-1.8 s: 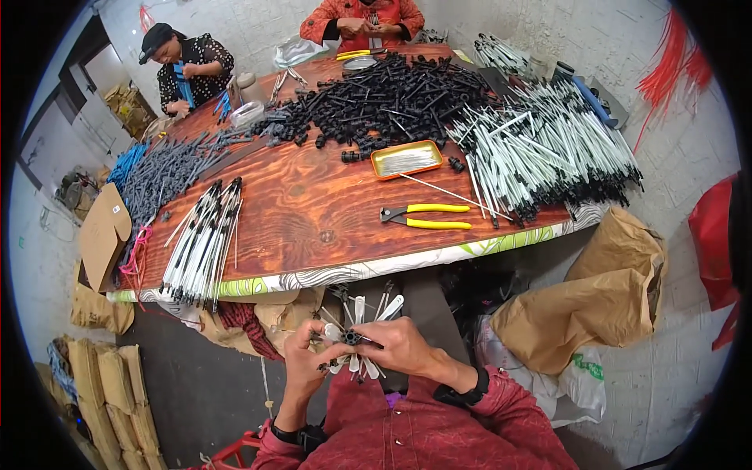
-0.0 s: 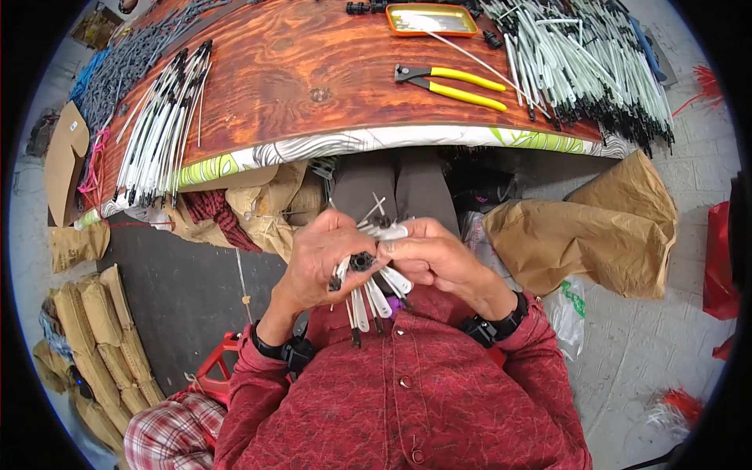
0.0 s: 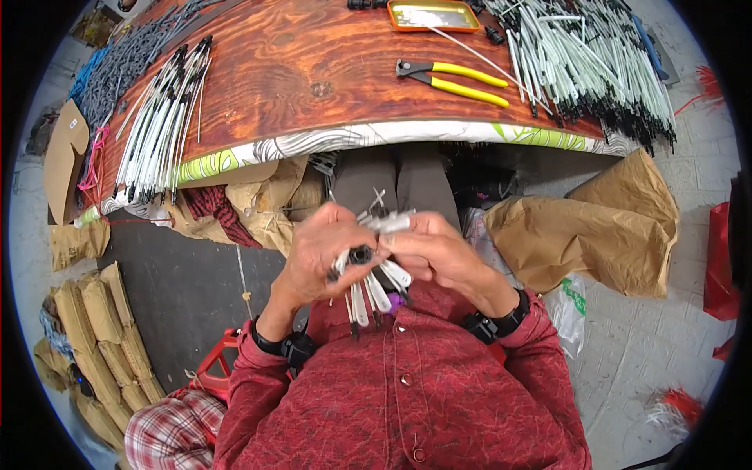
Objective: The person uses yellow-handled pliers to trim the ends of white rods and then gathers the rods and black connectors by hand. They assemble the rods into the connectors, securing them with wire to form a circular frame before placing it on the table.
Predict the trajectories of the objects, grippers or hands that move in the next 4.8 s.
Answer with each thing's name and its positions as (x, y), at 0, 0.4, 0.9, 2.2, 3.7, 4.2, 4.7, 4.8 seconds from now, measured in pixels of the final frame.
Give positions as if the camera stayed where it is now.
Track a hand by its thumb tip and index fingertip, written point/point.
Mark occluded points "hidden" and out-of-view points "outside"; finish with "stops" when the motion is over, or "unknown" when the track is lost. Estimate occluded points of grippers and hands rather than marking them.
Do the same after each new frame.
white rod frame with black hub: (367, 261) (354, 250) (359, 233) (359, 228) (344, 246) (339, 240) (340, 237) (338, 232)
yellow-handled pliers: (449, 79) (449, 79) (451, 71) (418, 224) (406, 254) (407, 249) (405, 250) (406, 241)
left hand: (373, 257)/(370, 243) (368, 252)/(364, 239) (366, 243)/(364, 233) (370, 233)/(376, 202) (357, 272)/(372, 227) (353, 270)/(364, 223) (355, 264)/(365, 218) (357, 262)/(366, 215)
right hand: (380, 235)/(380, 242) (390, 250)/(392, 242) (464, 96)/(471, 81) (450, 237)/(420, 226) (417, 269)/(429, 264) (430, 274)/(432, 256) (430, 277)/(425, 242) (432, 262)/(420, 240)

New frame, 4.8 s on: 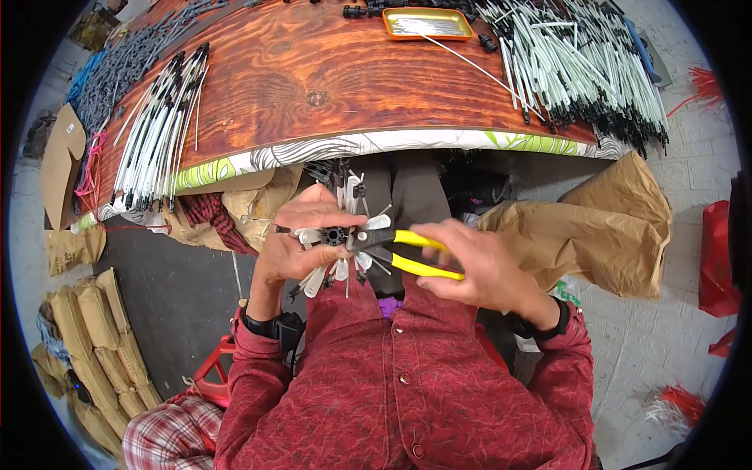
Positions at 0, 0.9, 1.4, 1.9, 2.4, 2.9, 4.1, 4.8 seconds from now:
white rod frame with black hub: (337, 240) (349, 251) (352, 218) (208, 142) (221, 114) (212, 108) (213, 99) (213, 99)
yellow-handled pliers: (404, 249) (415, 269) (400, 242) (452, 121) (410, 92) (414, 72) stops
left hand: (355, 270)/(364, 223) (359, 280)/(375, 237) (351, 245)/(359, 209) (145, 103)/(164, 92) (216, 65)/(204, 55) (191, 54)/(189, 34) (361, 125)/(369, 116) (361, 126)/(368, 119)
right hand: (429, 269)/(417, 247) (428, 286)/(431, 300) (408, 267)/(421, 245) (456, 142)/(442, 142) (418, 113)/(434, 80) (420, 115)/(442, 94) (482, 59)/(478, 42) outside

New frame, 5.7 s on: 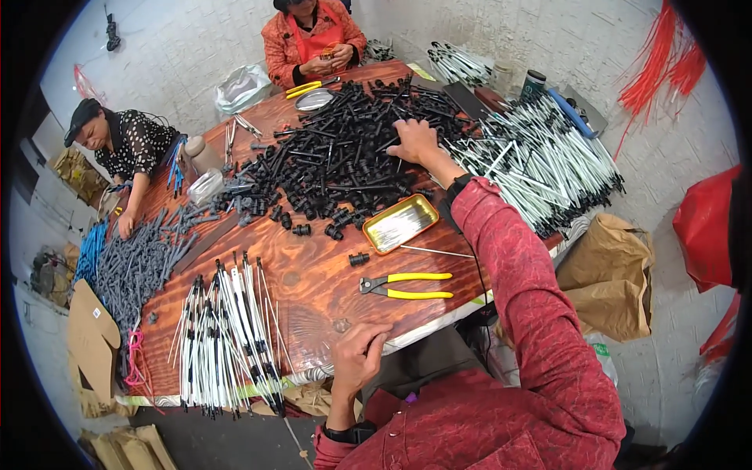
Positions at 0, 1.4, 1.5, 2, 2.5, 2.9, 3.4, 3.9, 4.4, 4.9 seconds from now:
short black connector: (335, 233) (335, 233) (335, 233) (345, 276) (336, 285) hidden hidden hidden hidden hidden
right hand: (403, 144)/(403, 128) (352, 184)/(350, 169) (331, 185)/(331, 173) (333, 264)/(325, 260) (334, 238)/(325, 235) (337, 238)/(335, 234) (352, 157)/(341, 144) (322, 184)/(314, 178) (403, 181)/(393, 171) (384, 198)/(374, 189)

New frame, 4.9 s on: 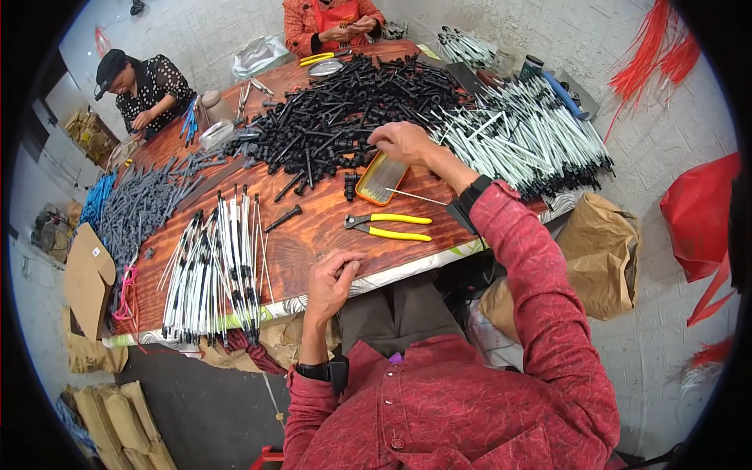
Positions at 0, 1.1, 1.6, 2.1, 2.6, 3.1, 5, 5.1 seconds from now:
long black connector: (283, 219) (312, 181) (321, 179) (321, 179) (321, 179) (321, 179) hidden hidden
small bunch of white rods: hidden hidden hidden hidden (503, 146) (486, 127) (374, 193) (373, 189)
right hand: (377, 151)/(368, 143) (343, 190)/(341, 185) (511, 204)/(515, 207) (506, 214)/(517, 219) (522, 170)/(524, 168) (518, 153)/(521, 154) (428, 232)/(418, 256) (429, 229)/(418, 253)

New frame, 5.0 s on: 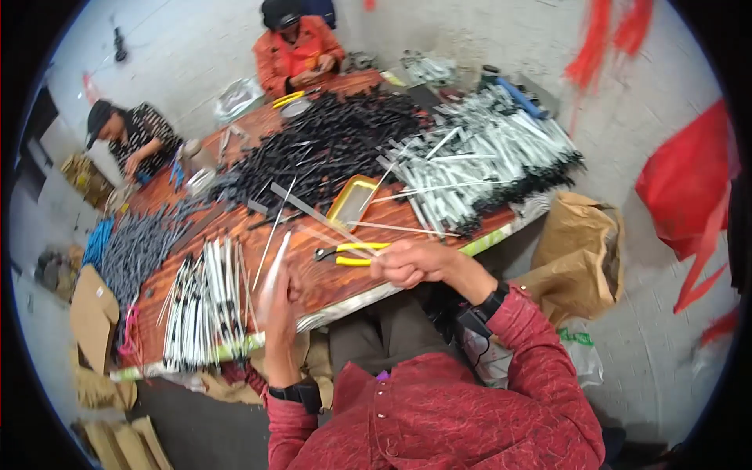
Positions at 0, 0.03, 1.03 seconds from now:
small bunch of white rods: (329, 227) (328, 224) (296, 265)
left hand: (283, 266)/(288, 254) (281, 267)/(287, 256) (255, 263)/(259, 240)
right hand: (383, 256)/(377, 279) (383, 254)/(378, 277) (360, 284)/(361, 288)

